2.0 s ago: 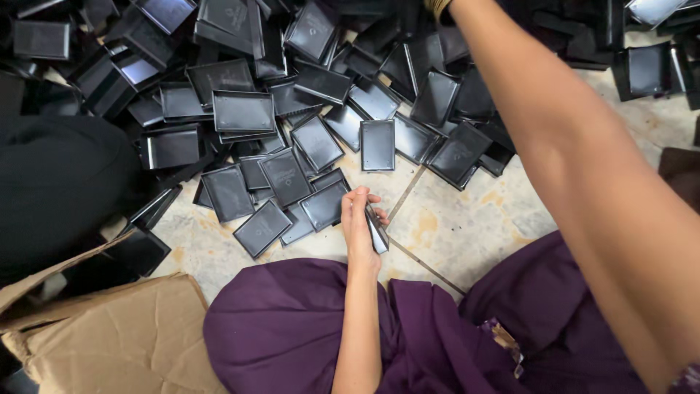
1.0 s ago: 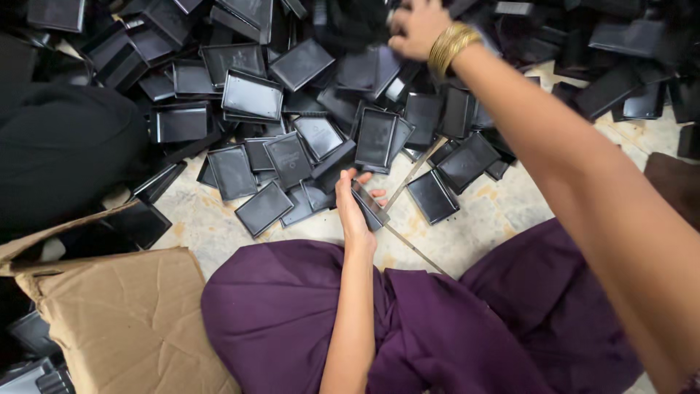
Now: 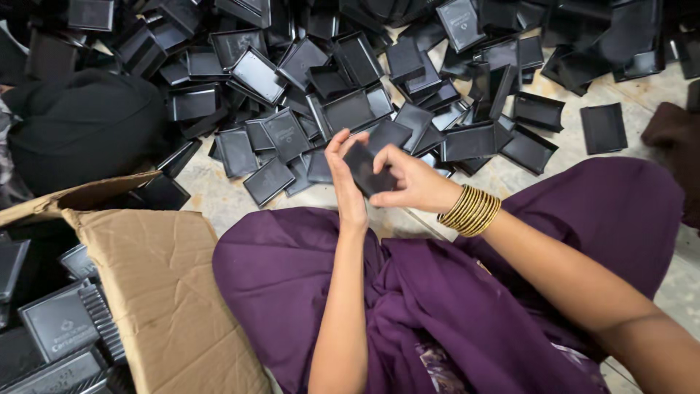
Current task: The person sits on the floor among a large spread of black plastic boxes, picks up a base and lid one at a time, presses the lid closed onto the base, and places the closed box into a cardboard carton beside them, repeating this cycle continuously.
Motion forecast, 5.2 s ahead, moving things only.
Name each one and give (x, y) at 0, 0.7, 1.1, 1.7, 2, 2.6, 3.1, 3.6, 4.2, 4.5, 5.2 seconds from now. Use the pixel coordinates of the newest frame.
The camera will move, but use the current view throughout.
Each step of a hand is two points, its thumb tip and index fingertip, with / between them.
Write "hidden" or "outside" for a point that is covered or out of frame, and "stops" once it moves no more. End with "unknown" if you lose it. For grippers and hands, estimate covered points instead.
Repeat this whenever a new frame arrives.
black plastic box base: (388, 177) (392, 164) (340, 173) (348, 169) (346, 166) (347, 189) hidden hidden hidden hidden hidden
black plastic box lid: (370, 170) (399, 118) (356, 161) (361, 158) (356, 163) (347, 184) hidden hidden hidden hidden hidden
black plastic box base: hidden hidden hidden hidden hidden hidden hidden (350, 62) (400, 156) (367, 157) (366, 150)
black plastic box lid: hidden hidden hidden hidden hidden hidden hidden hidden hidden (371, 110) (393, 179)
left hand: (330, 161)/(347, 136) (404, 182)/(402, 177) (300, 166)/(329, 144) (326, 155)/(326, 127) (325, 159)/(327, 128) (287, 168)/(323, 186) (274, 193)/(291, 173) (312, 157)/(312, 146) (381, 156)/(380, 161) (341, 148)/(350, 148) (346, 140)/(355, 123)
right hand: (378, 203)/(381, 174) (418, 119)/(422, 101) (369, 187)/(360, 151) (367, 183)/(366, 138) (362, 195)/(362, 143) (368, 203)/(365, 181) (216, 332)/(178, 278) (364, 80)/(366, 69) (415, 140)/(410, 122) (362, 119)/(369, 91) (386, 177)/(370, 157)

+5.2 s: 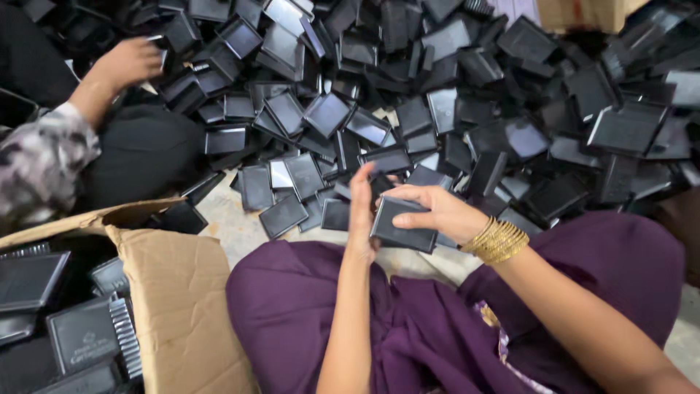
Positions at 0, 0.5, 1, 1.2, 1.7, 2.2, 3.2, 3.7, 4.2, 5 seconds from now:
black plastic box base: (380, 195) (368, 221) (365, 212) (365, 215) (374, 216) (370, 216) hidden hidden hidden hidden
black plastic box lid: (405, 223) (382, 211) (374, 206) (372, 210) (376, 210) (369, 211) hidden hidden hidden hidden
black plastic box base: hidden hidden hidden hidden hidden hidden (411, 111) (354, 193) (340, 199) (359, 207)
black plastic box lid: (386, 161) (386, 161) (386, 161) (386, 161) (386, 161) (386, 161) (386, 161) (383, 163) (381, 165) (375, 198)
left hand: (362, 184)/(371, 169) (333, 198)/(358, 183) (329, 200)/(352, 180) (331, 200)/(349, 180) (327, 198)/(350, 191) (302, 197)/(335, 194) (299, 201)/(314, 195) (322, 188)/(331, 170) (308, 191)/(326, 171) (345, 184)/(358, 171)
right hand: (399, 220)/(384, 201) (386, 229)/(390, 190) (380, 235)/(384, 186) (381, 245)/(383, 194) (383, 233)/(383, 203) (381, 223)/(383, 201) (392, 124)/(400, 101) (373, 169)/(369, 158) (393, 179)/(397, 172) (379, 219)/(386, 178)

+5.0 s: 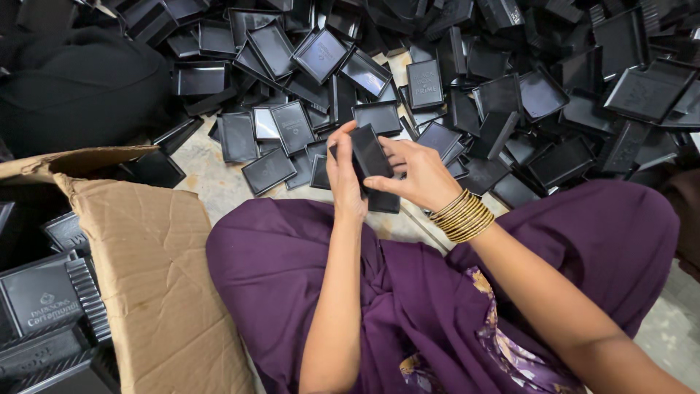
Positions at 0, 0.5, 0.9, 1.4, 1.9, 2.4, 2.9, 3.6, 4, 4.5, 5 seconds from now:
black plastic box base: (352, 164) (354, 165) (352, 161) (343, 187) hidden hidden hidden hidden hidden hidden hidden
black plastic box lid: (371, 154) (365, 155) (359, 157) (344, 182) hidden hidden hidden hidden hidden hidden hidden
black plastic box base: (365, 73) (365, 73) (365, 73) (365, 73) (365, 73) (361, 72) (296, 160) (317, 161) (318, 159) (323, 179) (279, 181)
black plastic box lid: hidden hidden hidden (349, 153) (349, 153) (349, 153) (344, 155) (327, 153) (325, 154) (323, 174) (270, 180)
left hand: (337, 137)/(352, 123) (320, 142)/(344, 122) (321, 145)/(340, 124) (291, 153)/(323, 174) (234, 182)/(268, 155) (271, 153)/(285, 146) (264, 154)/(268, 127) (290, 152)/(301, 125) (289, 156)/(300, 126) (264, 165)/(295, 168) (213, 181)/(246, 144)
right hand: (374, 178)/(384, 133) (371, 183)/(373, 134) (366, 190)/(367, 142) (364, 206)/(360, 182) (196, 308)/(153, 243) (365, 92)/(372, 83) (351, 168)/(362, 154) (331, 184)/(333, 134) (332, 190)/(331, 141) (340, 197)/(335, 166) (287, 208)/(276, 172)

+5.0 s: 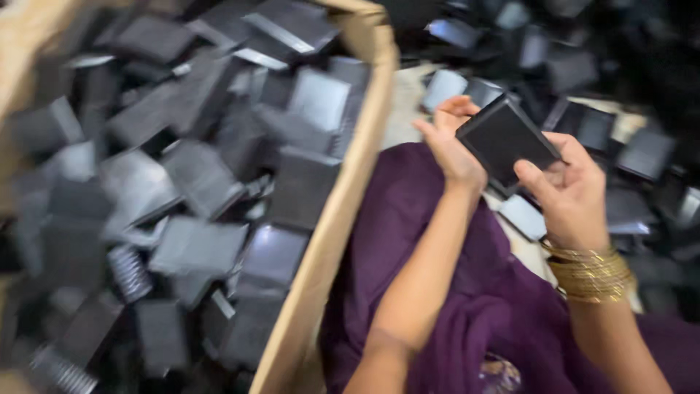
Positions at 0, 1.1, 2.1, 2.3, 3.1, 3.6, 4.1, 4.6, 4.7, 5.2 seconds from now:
black plastic box base: hidden (509, 158) (512, 157) (505, 155) (519, 168) (516, 168) (528, 167) (534, 165) (536, 164) (536, 154)
embossed black plastic box lid: (661, 155) (661, 155) (632, 147) (650, 137) (555, 174) (560, 166) (565, 164) (561, 165) (592, 157) (620, 153)
left hand: (422, 115)/(468, 104) (467, 130)/(478, 133) (535, 177)/(538, 152) (546, 162)/(547, 149) (517, 154)/(543, 148) (511, 144)/(522, 126) (529, 144)/(538, 126) (524, 143)/(541, 123) (532, 142)/(539, 117) (531, 129)/(542, 105)
right hand: (501, 172)/(515, 138) (528, 122)/(564, 116) (596, 165)/(649, 143) (601, 161)/(662, 138) (534, 195)/(557, 180) (541, 192)/(570, 160) (540, 191)/(571, 154) (542, 194)/(570, 156) (568, 190)/(597, 152) (585, 184)/(621, 149)

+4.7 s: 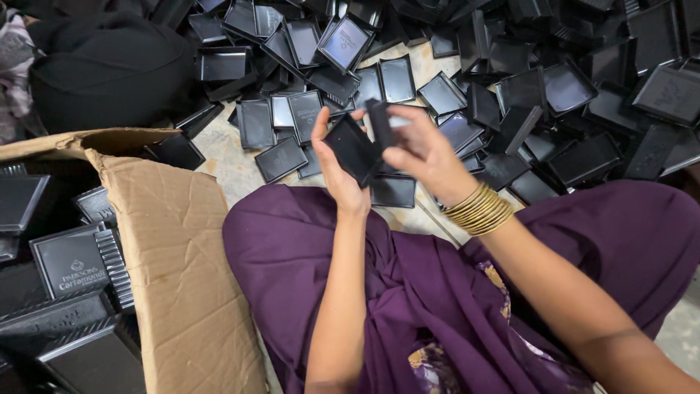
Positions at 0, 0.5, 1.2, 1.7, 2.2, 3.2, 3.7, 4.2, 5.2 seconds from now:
black plastic box base: (352, 150) (345, 142) (358, 148) (368, 168) (209, 159) hidden hidden hidden hidden
embossed black plastic box lid: (380, 125) (396, 108) (369, 143) (369, 160) (216, 141) hidden hidden hidden hidden
left hand: (329, 139)/(327, 108) (319, 129)/(322, 97) (333, 134)/(342, 104) (316, 142)/(331, 151) (233, 160)/(272, 131) (304, 132)/(318, 129) (308, 144)/(319, 141) (309, 149)/(318, 150) (294, 137)/(313, 111)
right hand: (386, 159)/(390, 110) (394, 146)/(406, 96) (367, 183)/(372, 120) (374, 178)/(375, 152) (231, 160)/(223, 124) outside outside (363, 70)/(348, 43) (386, 138)/(397, 107)

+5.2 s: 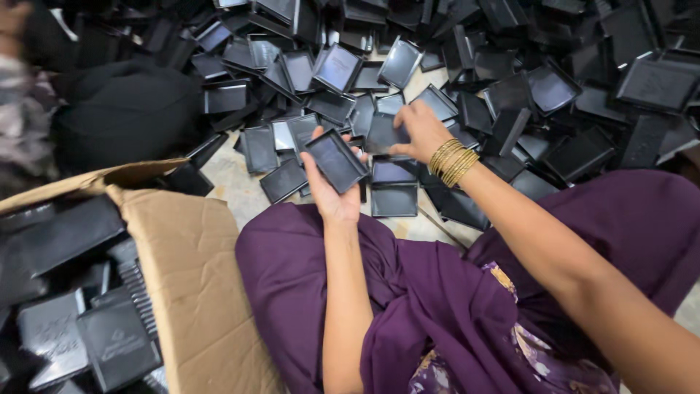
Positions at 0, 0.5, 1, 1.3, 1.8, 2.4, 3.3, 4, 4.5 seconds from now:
black plastic box base: (336, 160) (337, 181) (355, 167) (345, 173) (343, 166) (339, 166) (339, 167) (341, 163) (340, 190)
black plastic box lid: (384, 132) (350, 149) (376, 134) (358, 158) (351, 161) (346, 161) (346, 160) (346, 159) (340, 184)
left hand: (301, 156)/(318, 131) (351, 157)/(332, 135) (337, 156)/(336, 126) (314, 159)/(328, 132) (315, 161)/(326, 133) (307, 162)/(325, 140) (306, 160)/(323, 138) (310, 159)/(324, 136) (289, 167)/(319, 182)
right hand: (390, 150)/(397, 120) (376, 152)/(378, 132) (379, 148)/(379, 119) (361, 179)/(359, 133) (356, 189)/(352, 138) (352, 187)/(346, 138) (354, 184)/(348, 138) (351, 192)/(345, 143) (354, 207)/(346, 174)

